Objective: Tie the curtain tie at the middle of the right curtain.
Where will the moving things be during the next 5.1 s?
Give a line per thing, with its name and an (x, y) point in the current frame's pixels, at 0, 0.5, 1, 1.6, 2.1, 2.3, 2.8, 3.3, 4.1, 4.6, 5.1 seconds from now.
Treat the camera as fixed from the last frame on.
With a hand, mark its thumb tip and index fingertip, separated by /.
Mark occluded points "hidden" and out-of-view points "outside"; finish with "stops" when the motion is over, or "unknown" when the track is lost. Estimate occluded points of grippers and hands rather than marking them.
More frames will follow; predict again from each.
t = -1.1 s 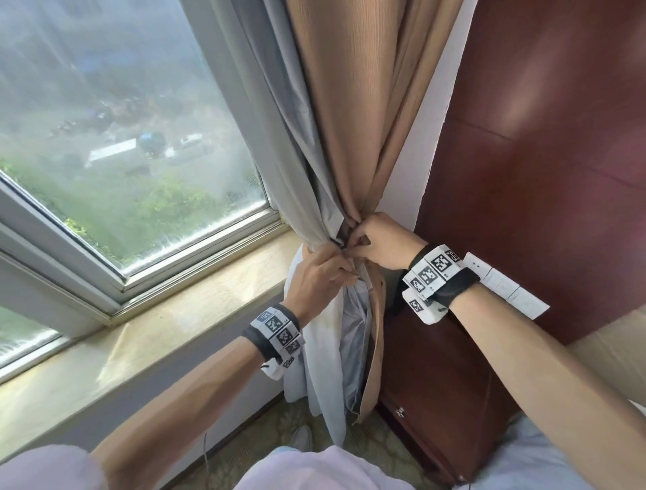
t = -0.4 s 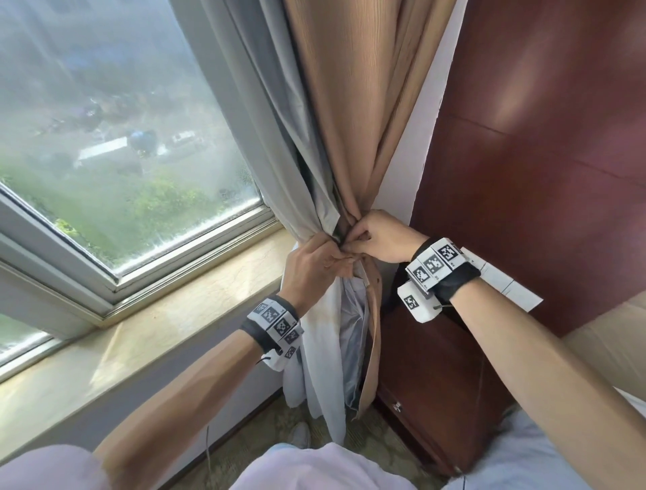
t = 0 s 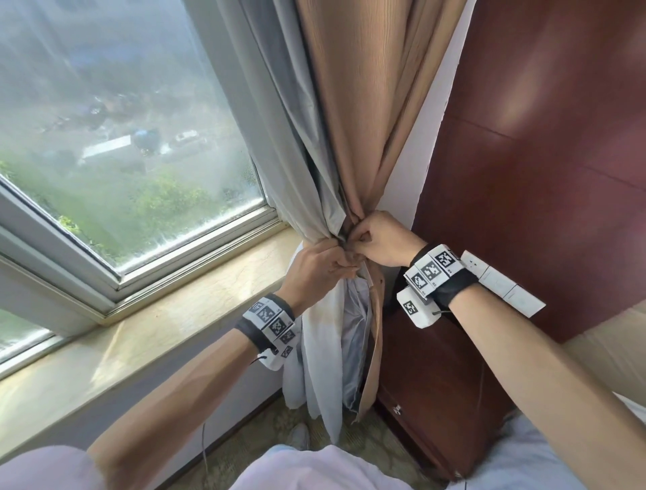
tan fabric curtain tie: (349, 259) (348, 262) (344, 263) (333, 262) (339, 262) (338, 264) (345, 262) (341, 257) (349, 258) (352, 260) (347, 262)
left hand: (354, 268)/(340, 268) (353, 263)/(340, 265) (354, 262)/(334, 260) (339, 274)/(326, 265) (343, 266)/(337, 271) (347, 269)/(343, 272) (344, 275)/(351, 273) (348, 277)/(343, 278) (356, 259)/(335, 275) (364, 254)/(336, 255) (341, 264)/(339, 254)
right hand: (345, 246)/(348, 252) (349, 249)/(351, 254) (350, 265)/(351, 257) (341, 249)/(341, 249) (358, 258)/(345, 240) (351, 259)/(344, 250) (335, 257)/(348, 257) (332, 253)/(349, 257) (348, 286)/(362, 271) (351, 277)/(357, 269) (351, 267)/(353, 251)

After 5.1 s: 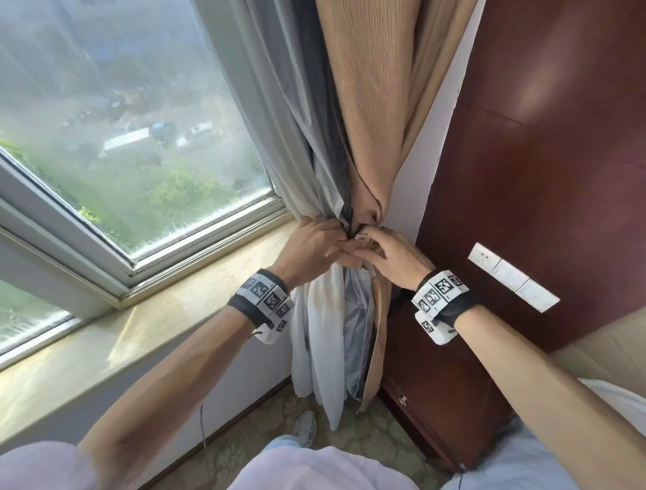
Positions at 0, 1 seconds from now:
right hand: (354, 257)/(357, 241) (372, 245)/(370, 246)

